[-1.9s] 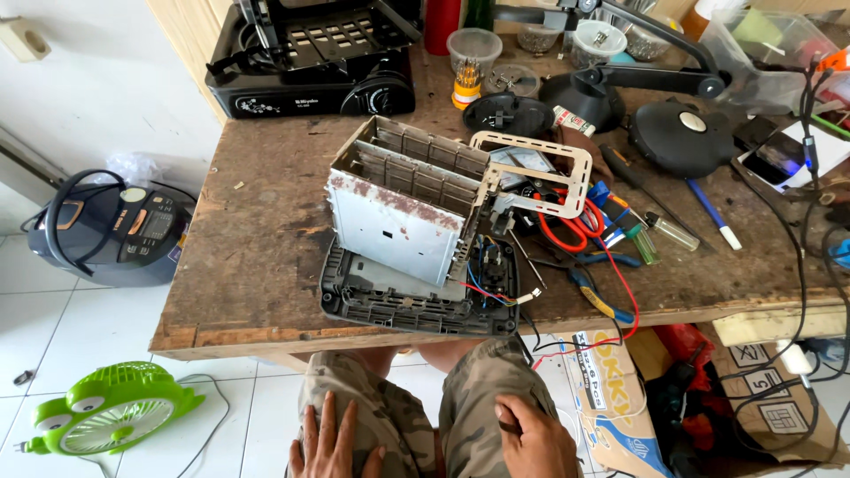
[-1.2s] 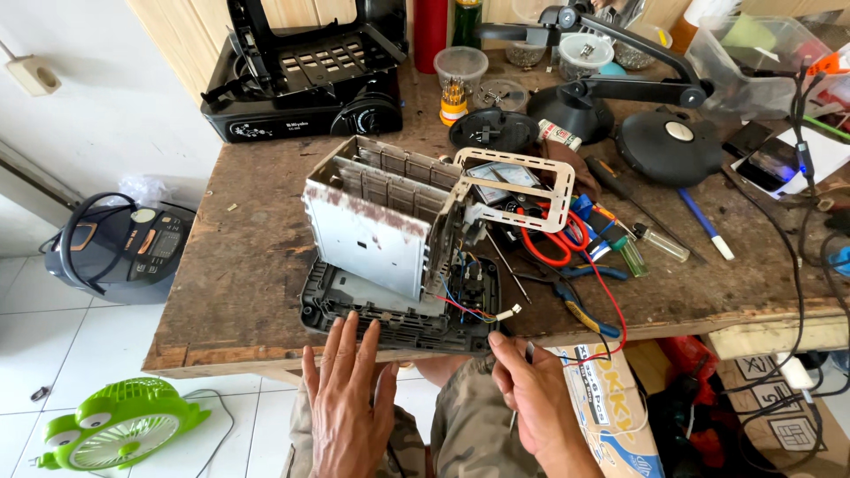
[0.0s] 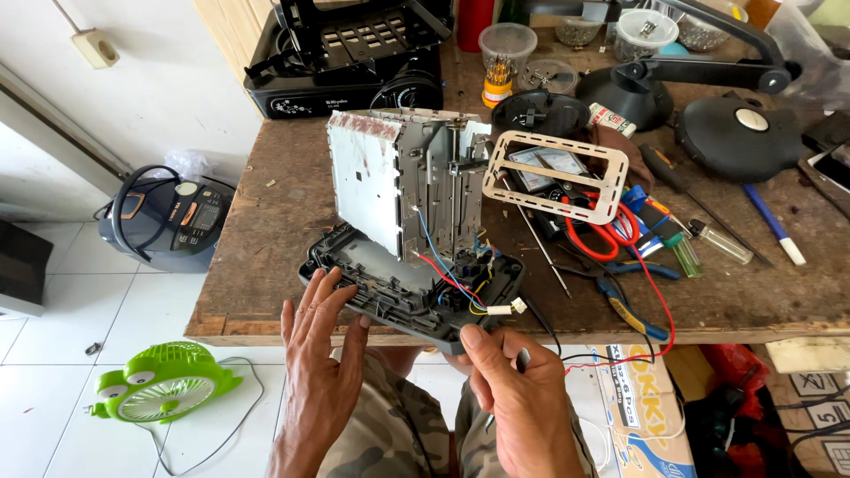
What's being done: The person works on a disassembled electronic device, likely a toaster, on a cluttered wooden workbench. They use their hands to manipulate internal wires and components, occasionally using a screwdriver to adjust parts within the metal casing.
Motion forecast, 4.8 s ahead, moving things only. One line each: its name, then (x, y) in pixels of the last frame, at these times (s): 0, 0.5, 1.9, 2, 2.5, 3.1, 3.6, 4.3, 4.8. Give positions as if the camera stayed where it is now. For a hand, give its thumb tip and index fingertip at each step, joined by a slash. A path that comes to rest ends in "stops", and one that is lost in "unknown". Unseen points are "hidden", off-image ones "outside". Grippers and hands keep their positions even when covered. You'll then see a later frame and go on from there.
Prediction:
disassembled toaster: (410, 224) (408, 224) (409, 223) (409, 223) (408, 222) (408, 223) (409, 223) (413, 236) (427, 232)
small metal screwdriver: (513, 378) (511, 378) (511, 379) (511, 379) (511, 378) (512, 380) (513, 380) (527, 365) (529, 369)
left hand: (362, 328)/(361, 299) (363, 329)/(362, 299) (361, 331)/(362, 301) (362, 330)/(361, 300) (361, 330)/(361, 301) (362, 331)/(362, 302) (364, 332)/(364, 303) (392, 352)/(387, 317) (432, 282)/(427, 232)
right hand: (472, 340)/(500, 386) (471, 340)/(492, 387) (470, 343)/(499, 387) (470, 343)/(502, 388) (470, 341)/(498, 389) (470, 343)/(497, 389) (473, 343)/(507, 390) (492, 356)/(513, 395) (499, 359)/(508, 375)

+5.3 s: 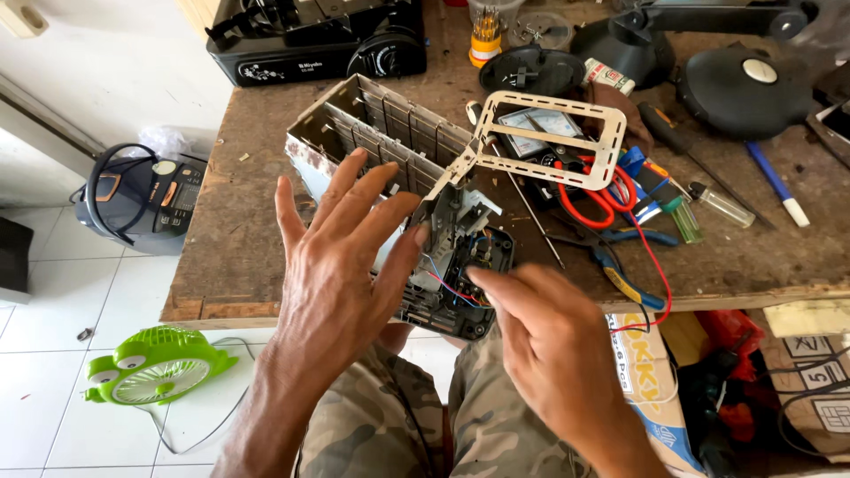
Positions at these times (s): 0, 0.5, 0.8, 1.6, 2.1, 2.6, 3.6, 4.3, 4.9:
disassembled toaster: (412, 199) (399, 200) (395, 196) (393, 195) (390, 194) (392, 191) (390, 197) (396, 191) (402, 187)
small metal screwdriver: (558, 316) (621, 262) (616, 216) hidden hidden hidden hidden hidden (479, 268)
left hand: (420, 241)/(420, 220) (416, 230)/(423, 219) (412, 228)/(424, 215) (410, 230)/(423, 216) (412, 229)/(423, 215) (411, 230)/(422, 216) (408, 232)/(418, 224) (414, 227)/(420, 215) (415, 219)/(426, 211)
right hand: (497, 303)/(472, 278) (492, 281)/(456, 256) (489, 240)/(479, 265) (479, 238)/(483, 259) (478, 241)/(479, 260) (474, 239)/(479, 251) (458, 304)/(474, 285) (478, 277)/(466, 267) (501, 285)/(495, 277)

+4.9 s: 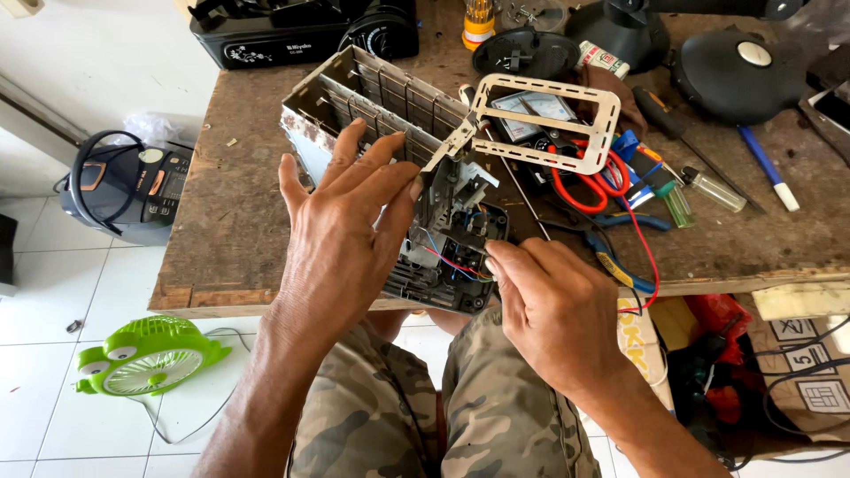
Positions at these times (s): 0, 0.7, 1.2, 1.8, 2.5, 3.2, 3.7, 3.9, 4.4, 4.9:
small metal screwdriver: (475, 248) (471, 240) hidden hidden hidden hidden hidden hidden hidden (436, 302)
right hand: (498, 265)/(492, 257) (508, 253)/(489, 245) (489, 250)/(472, 250) (484, 250)/(471, 256) (476, 263)/(468, 263) (463, 272)/(457, 256) (476, 276)/(455, 255) (468, 271)/(456, 263) (477, 275)/(460, 260) (444, 330)/(430, 327)

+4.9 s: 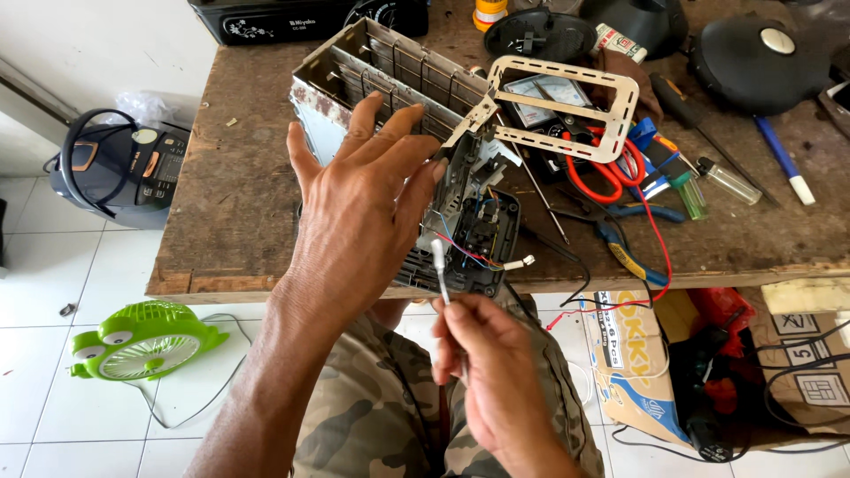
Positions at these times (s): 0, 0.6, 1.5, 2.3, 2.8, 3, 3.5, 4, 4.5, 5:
small metal screwdriver: (445, 289) (444, 270) (429, 302) (426, 283) (429, 290) (431, 288) (433, 287) (443, 281) (427, 282) (436, 282)
left hand: (437, 175)/(441, 169) (436, 186)/(440, 156) (435, 180)/(440, 152) (432, 180)/(441, 155) (430, 186)/(436, 163) (430, 186)/(436, 164) (430, 187)/(436, 166) (429, 183)/(437, 161) (428, 183)/(439, 162) (427, 187)/(433, 171)
right hand: (453, 318)/(438, 315) (446, 299)/(432, 287) (429, 294)/(415, 293) (428, 292)/(414, 299) (429, 290)/(414, 296) (429, 289)/(414, 294) (431, 289)/(418, 291) (441, 284)/(427, 282) (428, 276)/(416, 279) (433, 274)/(419, 276)

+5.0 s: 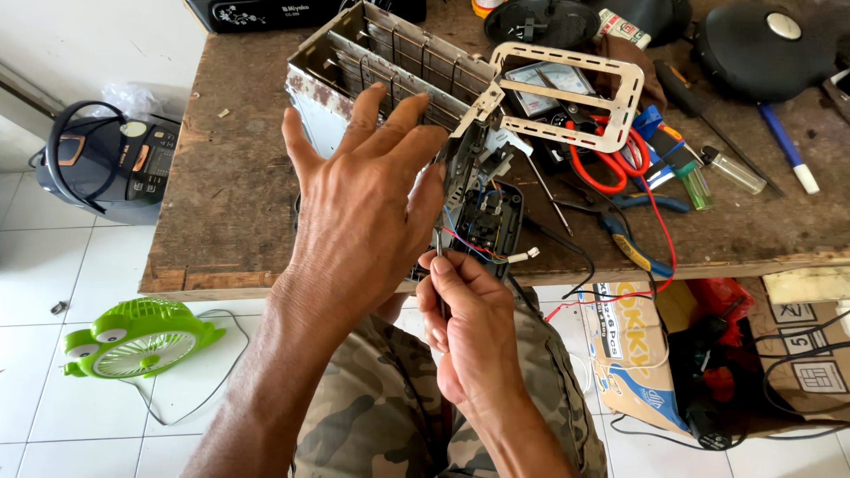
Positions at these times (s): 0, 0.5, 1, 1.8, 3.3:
small metal screwdriver: (441, 276) (441, 278) (479, 249) (468, 218) (457, 223)
left hand: (433, 178)/(440, 161) (434, 181)/(440, 162) (437, 176)/(442, 156) (398, 185)/(441, 158) (422, 183)/(427, 191)
right hand: (438, 268)/(424, 271) (434, 263)/(426, 278) (458, 270)/(448, 269) (445, 214)/(443, 217) (444, 219)/(459, 201)

